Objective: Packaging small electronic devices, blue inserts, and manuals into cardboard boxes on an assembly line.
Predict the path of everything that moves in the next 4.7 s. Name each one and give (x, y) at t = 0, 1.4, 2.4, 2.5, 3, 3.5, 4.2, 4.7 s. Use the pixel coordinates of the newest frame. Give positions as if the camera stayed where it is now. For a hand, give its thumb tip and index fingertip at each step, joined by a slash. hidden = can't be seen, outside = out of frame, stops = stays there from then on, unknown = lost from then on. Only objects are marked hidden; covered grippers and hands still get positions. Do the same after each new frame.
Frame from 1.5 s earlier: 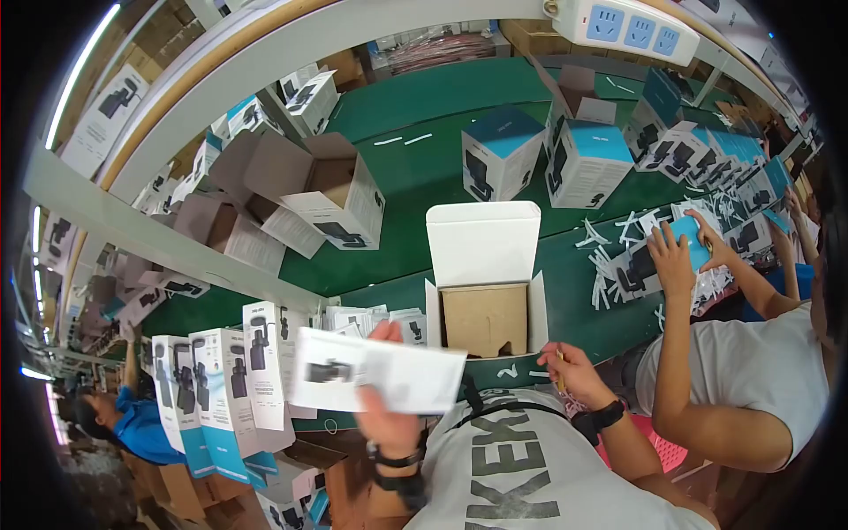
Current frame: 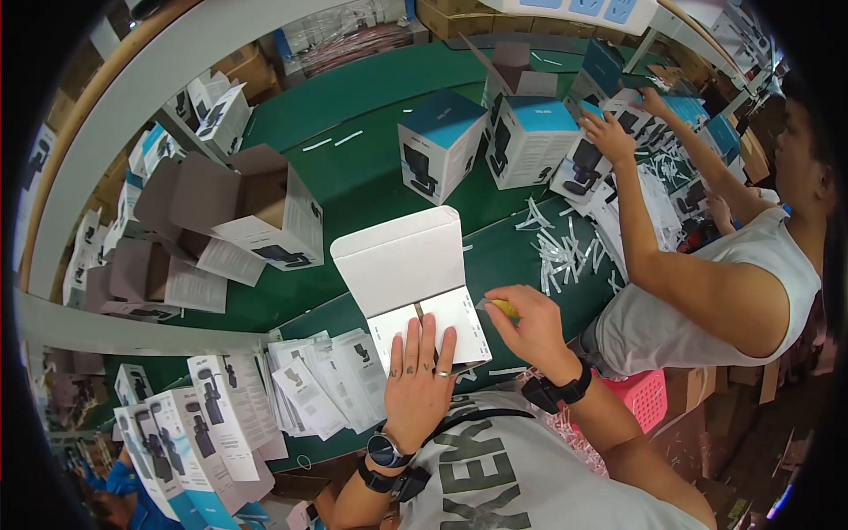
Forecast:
white box with blue lid: (424, 325) (423, 329) (402, 338) (394, 343) (394, 370) (392, 367) (399, 358) (393, 367)
yellow utility knife: (502, 307) (376, 328) (495, 299) (476, 320) (353, 372) (346, 370) (344, 391) (551, 353)
white adhesive backing strip: hidden hidden hidden hidden (388, 401) (385, 399) (360, 399) (498, 407)
left hand: (451, 379)/(451, 330) (435, 395)/(436, 362) (405, 399)/(412, 364) (406, 404)/(405, 369) (398, 411)/(392, 382) (396, 413)/(391, 385) (397, 419)/(389, 389) (391, 407)/(353, 361)
right hand: (491, 308)/(494, 298) (384, 328)/(383, 325) (475, 310)/(468, 289) (453, 316)/(441, 292) (355, 387)/(342, 376) (344, 386)/(335, 381) (341, 417)/(329, 393) (522, 386)/(504, 375)

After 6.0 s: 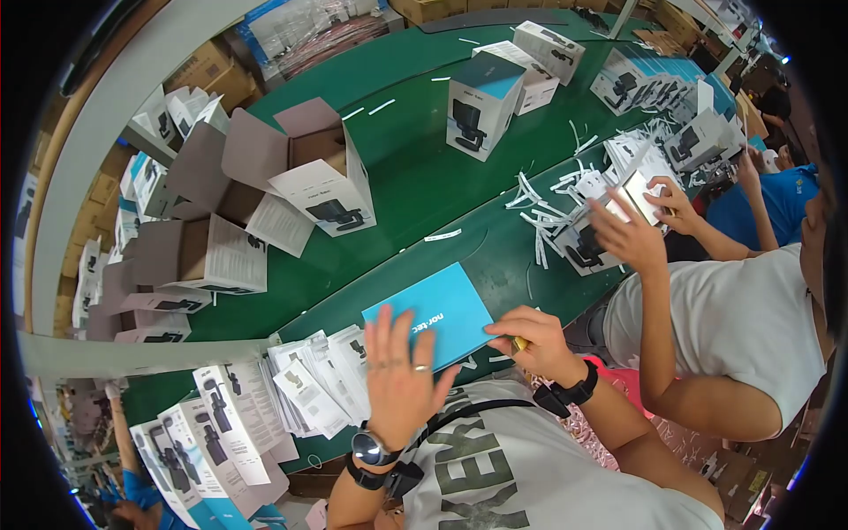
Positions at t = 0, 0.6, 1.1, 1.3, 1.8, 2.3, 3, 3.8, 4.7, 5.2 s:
white box with blue lid: (428, 318) (437, 304) (455, 299) (460, 296) (495, 99) (451, 108) stops
white box with blue lid: (322, 176) (322, 176) (322, 176) (322, 176) (322, 176) (335, 171) (411, 307) (375, 329) (394, 316) (397, 314)
yellow utility knife: (519, 343) (517, 342) (510, 330) (514, 321) hidden hidden hidden (509, 350) (474, 282) (472, 268)
left hand: (450, 367)/(433, 320) (472, 354)/(467, 297) (466, 348)/(446, 286) (456, 353)/(439, 290) (477, 170)/(454, 125) (329, 181)/(331, 160) (344, 380)/(316, 377) (350, 372)/(298, 324) (441, 367)/(432, 319) (446, 367)/(436, 317)
right hand: (488, 349)/(481, 333) (494, 342)/(490, 327) (486, 340)/(486, 325) (490, 328)/(490, 310) (514, 335)/(508, 333) (503, 321)/(497, 316) (456, 313)/(460, 275) (489, 367)/(480, 350) (459, 286)/(456, 274) (453, 273)/(458, 264)

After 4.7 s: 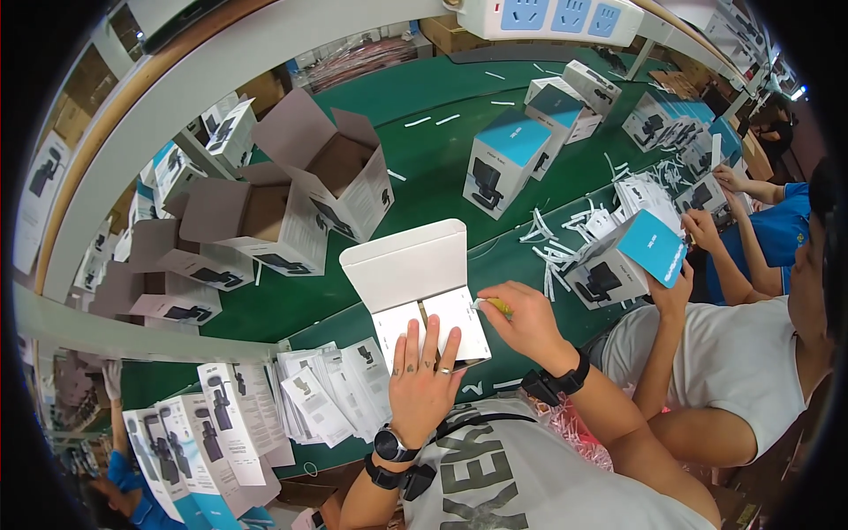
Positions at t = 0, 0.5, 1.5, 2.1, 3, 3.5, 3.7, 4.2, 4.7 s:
white box with blue lid: (427, 325) (430, 323) (436, 323) (440, 323) (412, 328) (401, 340) (396, 363) (389, 376) (384, 369)
yellow utility knife: (498, 305) (497, 293) hidden hidden (370, 336) (433, 360) (462, 370) (351, 363) (393, 378)
white adhesive backing strip: hidden hidden hidden hidden hidden hidden (398, 392) (392, 390) (438, 403)
left hand: (460, 373)/(460, 331) (465, 373)/(464, 330) (471, 371)/(466, 332) (474, 370)/(464, 336) (430, 390)/(433, 361) (415, 393)/(419, 360) (410, 402)/(403, 369) (391, 402)/(386, 381) (387, 399)/(369, 369)
right hand: (485, 306)/(484, 296) (482, 294)/(486, 287) (537, 355)/(537, 347) (549, 317)/(548, 299) (374, 346)/(368, 334) (473, 298)/(465, 270) (447, 368)/(425, 345) (350, 377)/(340, 366) (418, 392)/(416, 372)

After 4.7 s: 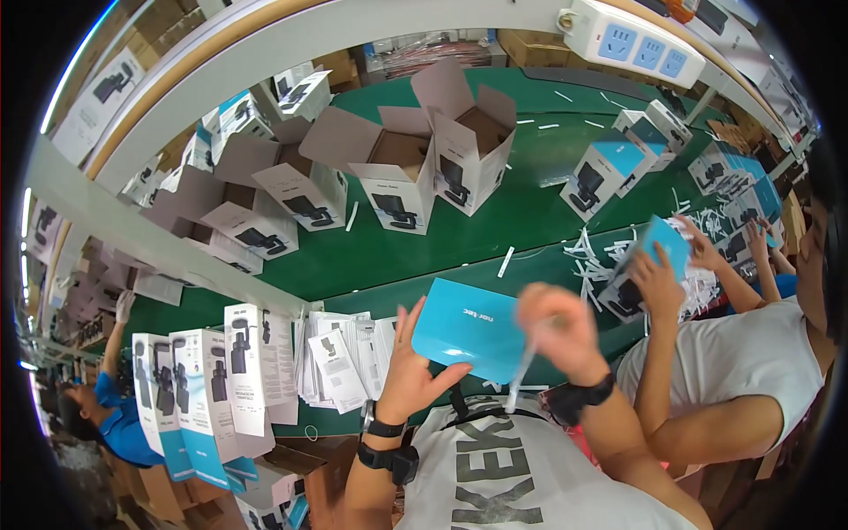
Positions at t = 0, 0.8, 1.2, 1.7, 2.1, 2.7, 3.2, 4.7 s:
white box with blue lid: (470, 331) (472, 321) (477, 324) (482, 320) (492, 316) (511, 309) (346, 227) (345, 224)
white box with blue lid: (396, 179) (396, 179) (396, 179) (396, 179) (396, 179) (396, 179) (396, 179) (494, 313)
yellow utility knife: (484, 339) (531, 370) hidden hidden hidden hidden hidden hidden
white paper manual: hidden hidden hidden hidden hidden hidden (390, 351) (362, 333)
left hand: (466, 363)/(458, 328) (454, 364)/(443, 329) (460, 372)/(453, 340) (507, 361)/(511, 311) unknown
right hand: (523, 349)/(524, 329) (504, 362)/(512, 337) (513, 365)/(517, 343) (515, 370)/(511, 344) (555, 333)/(550, 313) (549, 309)/(537, 299) (550, 340)/(543, 337) (531, 327)/(533, 306)

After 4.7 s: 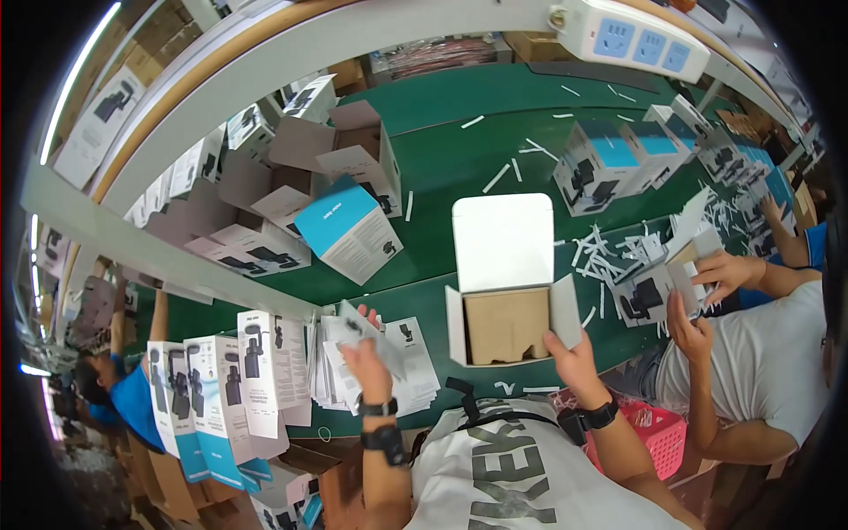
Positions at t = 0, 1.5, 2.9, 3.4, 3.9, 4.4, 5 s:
white box with blue lid: (507, 318) hidden (438, 328) (429, 331) (410, 343) (395, 368) (399, 363)
yellow utility knife: hidden (545, 315) (429, 314) (480, 306) (514, 331) (384, 361) (410, 382)
right hand: (546, 334)/(549, 311) (535, 317)/(538, 303) (423, 319)/(423, 311) (460, 311)/(462, 296) (495, 321)/(487, 298) (385, 371)/(378, 360) (409, 387)/(407, 372)

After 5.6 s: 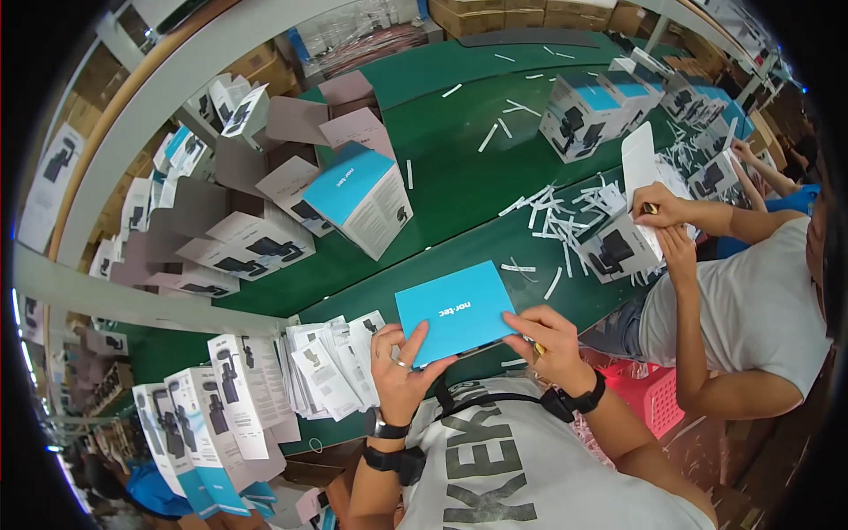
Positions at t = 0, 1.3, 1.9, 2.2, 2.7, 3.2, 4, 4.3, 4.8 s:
white box with blue lid: (360, 199) (360, 199) (360, 199) (380, 184) (520, 128) (501, 131) stops
white box with blue lid: (456, 314) (447, 303) (565, 107) stops
white box with blue lid: (294, 189) (294, 189) (294, 189) (294, 189) (294, 189) (325, 181) (409, 302) (428, 334) (411, 342)
yellow utility knife: (537, 348) hidden hidden hidden hidden hidden hidden hidden (496, 366)
left hand: (451, 364)/(427, 325) (443, 350)/(433, 292) (437, 185)/(416, 143) (386, 217)/(359, 173) (520, 122)/(499, 101) (303, 212)/(309, 201) (393, 329)/(366, 303) (326, 387)/(308, 356) (260, 397)/(245, 390)
right hand: (505, 347)/(507, 316) (539, 322)/(534, 314) (528, 355)/(522, 356) (518, 341)/(513, 344) (540, 345)/(530, 350) (487, 311)/(483, 309) (455, 317)/(460, 293) (467, 343)/(469, 320) (472, 370)/(469, 343)

